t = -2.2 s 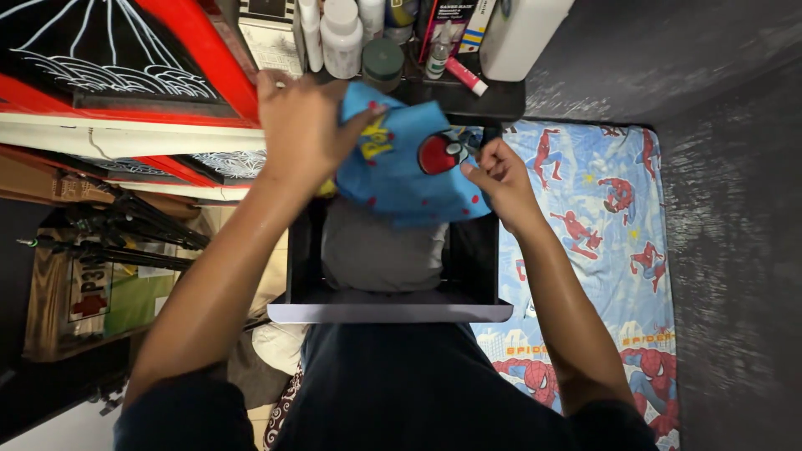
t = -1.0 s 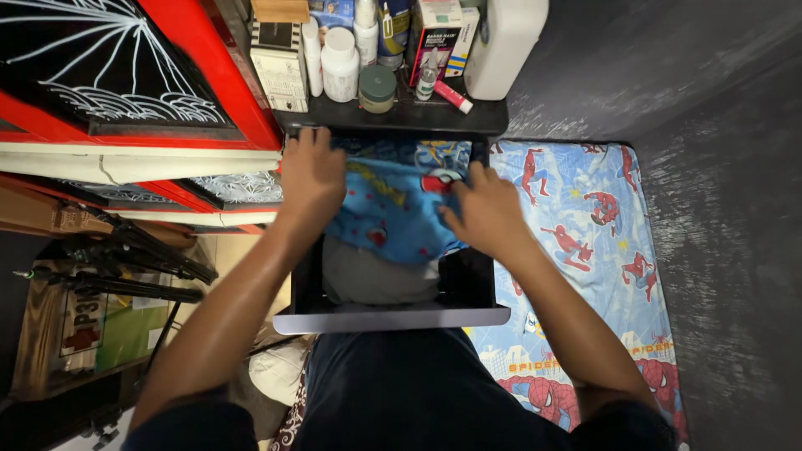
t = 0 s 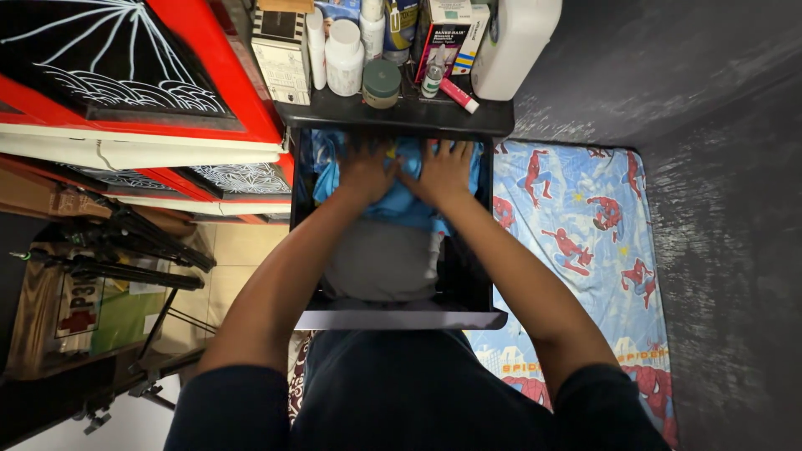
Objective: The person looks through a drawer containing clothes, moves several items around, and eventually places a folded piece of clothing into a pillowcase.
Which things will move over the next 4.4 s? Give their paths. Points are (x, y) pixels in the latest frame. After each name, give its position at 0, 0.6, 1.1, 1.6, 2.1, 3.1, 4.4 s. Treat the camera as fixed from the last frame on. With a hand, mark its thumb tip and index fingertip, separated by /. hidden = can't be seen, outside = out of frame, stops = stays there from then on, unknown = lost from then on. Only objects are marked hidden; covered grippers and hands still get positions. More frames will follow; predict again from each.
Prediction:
bright blue Pokémon garment: (395, 188) (390, 181) (430, 175) (448, 154) (448, 154) (438, 177) (430, 174)
gray garment: (382, 263) (382, 263) (396, 250) (436, 225) (427, 258) (409, 274) (371, 270)
red and blue striped garment: hidden hidden hidden hidden hidden (410, 207) (394, 215)
left hand: (403, 162)/(389, 136) (397, 157)/(379, 130) (407, 153)/(400, 125) (410, 177)/(408, 162) (385, 218)/(400, 198) (414, 185)/(423, 148) (396, 194)/(414, 154)
right hand: (399, 170)/(433, 130) (392, 196)/(399, 156) (390, 291)/(366, 244) (439, 209)/(423, 192) (446, 254)/(427, 224) (410, 291)/(399, 262) (420, 221)/(417, 204)

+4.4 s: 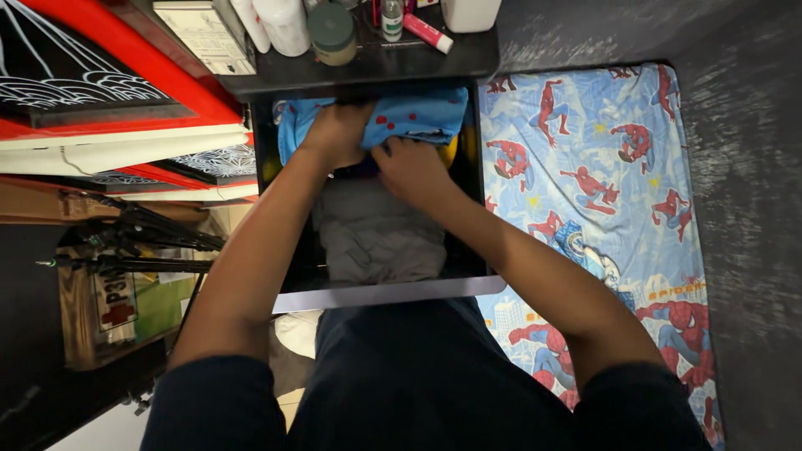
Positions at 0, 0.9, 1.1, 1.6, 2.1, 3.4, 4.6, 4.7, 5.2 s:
bright blue Pokémon garment: (388, 120) (366, 131) (358, 129) (351, 124) (345, 118) (358, 138) (359, 211) (365, 215) (344, 250)
blue garment with lettering pattern: hidden hidden hidden hidden hidden hidden (334, 134) (326, 133) (371, 182)
yellow and turquoise cartoon garment: (447, 153) (411, 179) (406, 177) (403, 166) (396, 154) (415, 173) hidden hidden hidden
red and blue striped garment: (357, 169) (335, 160) (331, 160) (322, 161) (317, 157) (317, 107) stops
left hand: (359, 147)/(375, 102) (328, 133)/(330, 119) (325, 138)/(325, 120) (320, 131)/(326, 108) (310, 116)/(313, 97) (323, 150)/(339, 120) (382, 269)/(358, 203) (382, 269)/(360, 205) (340, 227)/(346, 160)
right hand: (383, 173)/(379, 155) (352, 182)/(348, 172) (347, 187)/(348, 183) (345, 181)/(340, 165) (335, 184)/(332, 160) (345, 199)/(345, 194) (364, 164)/(381, 131) (351, 164)/(366, 112) (350, 196)/(359, 144)

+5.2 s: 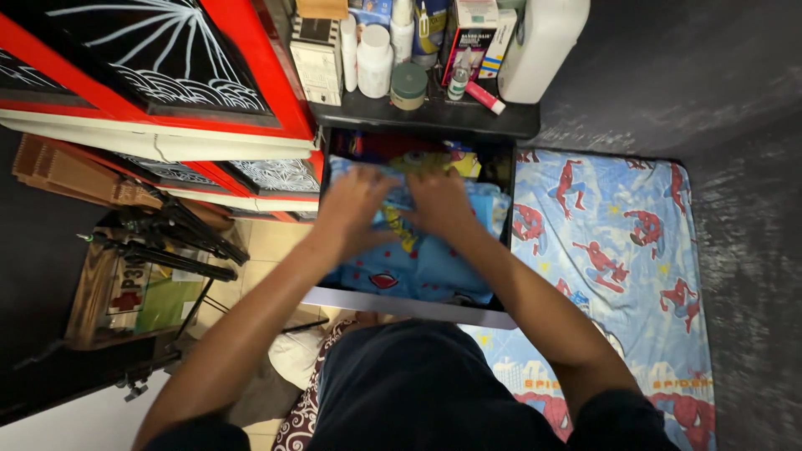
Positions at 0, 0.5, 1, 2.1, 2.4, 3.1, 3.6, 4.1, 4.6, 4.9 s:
bright blue Pokémon garment: (401, 263) (423, 302) (434, 298) (420, 298) (420, 293) (409, 297) (414, 302) (416, 297) (434, 293) (409, 268)
blue garment with lettering pattern: (420, 207) (395, 282) (425, 285) (415, 297) (420, 293) (416, 304) (422, 304) (422, 299) (434, 290) (410, 260)
yellow and turquoise cartoon garment: hidden (372, 232) (395, 240) (391, 244) (394, 245) (385, 254) (386, 257) (392, 248) (399, 235) (418, 212)
SpongeBob and Patrick print garment: (439, 163) (439, 163) (388, 180) (375, 187) (388, 183) (386, 203) (375, 209) (378, 174) (595, 105) (657, 125)
left hand: (391, 246)/(400, 185) (360, 286)/(389, 247) (372, 291)/(399, 258) (366, 303)/(397, 266) (367, 304)/(397, 276) (368, 311)/(398, 284) (365, 315)/(398, 282) (366, 306)/(399, 277) (375, 298)/(409, 262) (409, 250)/(404, 225)
right hand: (398, 219)/(409, 173) (407, 258)/(408, 247) (418, 191)/(414, 144) (427, 215)/(415, 176) (417, 207)/(410, 184) (385, 226)/(387, 218) (394, 228)/(377, 198) (433, 197)/(411, 150) (665, 137)/(665, 130) (741, 174)/(734, 157)

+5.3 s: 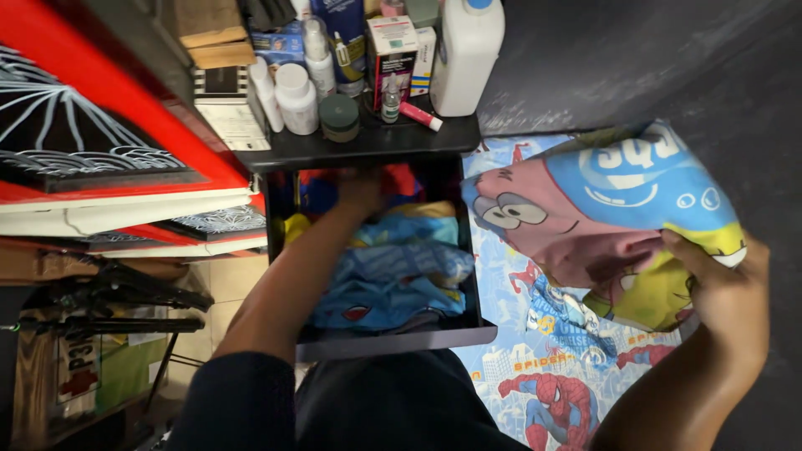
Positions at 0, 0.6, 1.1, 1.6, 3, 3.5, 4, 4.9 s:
SpongeBob and Patrick print garment: (608, 219) (586, 231) (575, 219) (584, 238) (591, 292) (570, 270) (446, 256) (526, 360)
red and blue striped garment: (357, 188) (361, 174) (345, 223) (380, 205) (382, 211) (380, 202) (313, 436) (313, 436)
left hand: (388, 189)/(377, 167) (357, 177)/(364, 162) (362, 263)/(372, 254) (395, 195)/(388, 192) (402, 222)/(393, 193) (395, 182)/(390, 166) (294, 243)/(364, 242) (538, 411)/(560, 375)
right hand: (671, 236)/(669, 230) (640, 248)/(639, 236) (627, 239)/(626, 229) (642, 262)/(644, 246) (645, 316)/(644, 298) (625, 307)/(618, 280) (506, 312)/(494, 248) (462, 359)/(475, 321)

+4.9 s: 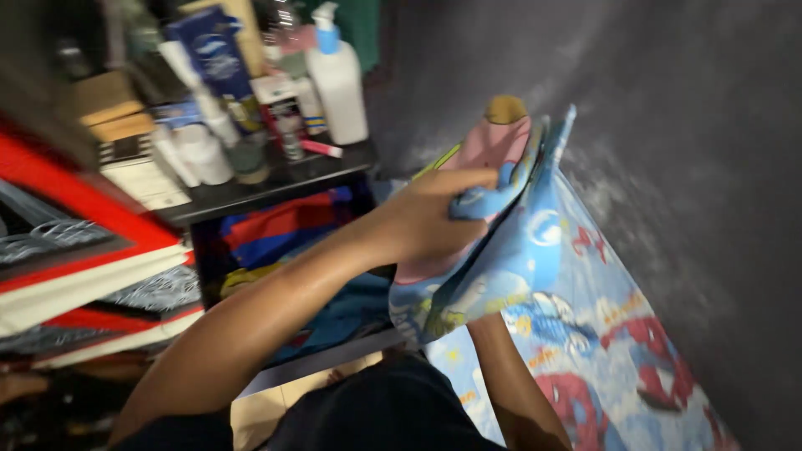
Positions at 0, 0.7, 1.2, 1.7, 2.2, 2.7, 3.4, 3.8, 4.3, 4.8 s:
bright blue Pokémon garment: (341, 316) (341, 316) (341, 316) (341, 316) (341, 316) (341, 316) (341, 316) (341, 316) (318, 201) (332, 218)
blue garment with lettering pattern: (370, 170) (370, 170) (370, 170) (370, 170) (370, 170) (370, 170) (370, 170) (370, 170) (370, 170) (340, 182)
SpongeBob and Patrick print garment: (489, 225) (437, 223) (456, 200) (417, 197) (351, 207) (355, 214) (382, 188) (359, 179) (351, 177) (352, 174)
left hand: (477, 223)/(491, 192) (369, 146)/(366, 136) (472, 281)/(458, 255) (397, 276)/(405, 239) (315, 219)/(327, 201) (297, 198)/(307, 190) (328, 168)/(321, 156) (316, 158)/(309, 157) (310, 135)/(296, 140) (330, 147)/(299, 140)
right hand: (447, 256)/(459, 230) (514, 239)/(520, 232) (470, 223)/(457, 203) (441, 216)/(439, 184) (403, 198)/(394, 162) (379, 192)/(382, 170) (420, 165)/(433, 153) (386, 170)/(405, 141) (364, 228)/(374, 184) (364, 240)/(371, 221)

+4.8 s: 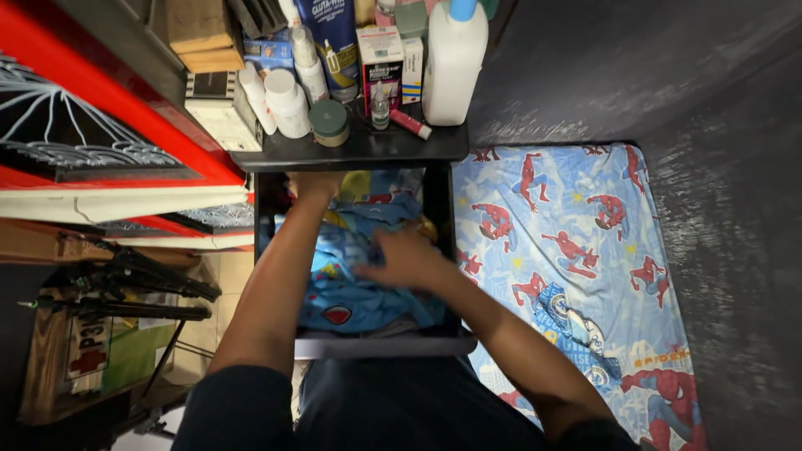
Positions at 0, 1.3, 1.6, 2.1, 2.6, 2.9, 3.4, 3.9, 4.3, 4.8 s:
bright blue Pokémon garment: (363, 282) (387, 282) (387, 282) (400, 256) (521, 270) (561, 281) (589, 276) (613, 268) (681, 262) (614, 261)
blue garment with lettering pattern: (370, 219) (386, 226) (402, 225) (410, 196) (360, 281) (360, 281) (360, 281) (360, 281) (422, 228) (417, 243)
yellow and turquoise cartoon garment: (424, 229) hidden (390, 205) (339, 243) stops
SpongeBob and Patrick print garment: (370, 187) (383, 166) (383, 166) hidden hidden hidden hidden hidden hidden hidden
left hand: (352, 153)/(318, 136) (360, 245)/(369, 198) (361, 241)/(370, 213) (388, 208)/(395, 180) (451, 245)/(446, 225) (516, 209)/(512, 212) (516, 212)/(509, 204) (464, 223)/(459, 210) (406, 306)/(403, 277) (438, 256)/(441, 240)
right hand: (373, 270)/(383, 248) (411, 254)/(416, 205) (433, 247)/(432, 216) (445, 254)/(462, 234) (619, 234)/(618, 247) (619, 292)/(620, 266) (653, 283)/(654, 272) (699, 240)/(703, 238) (710, 219)/(728, 233) (674, 225)/(687, 218)

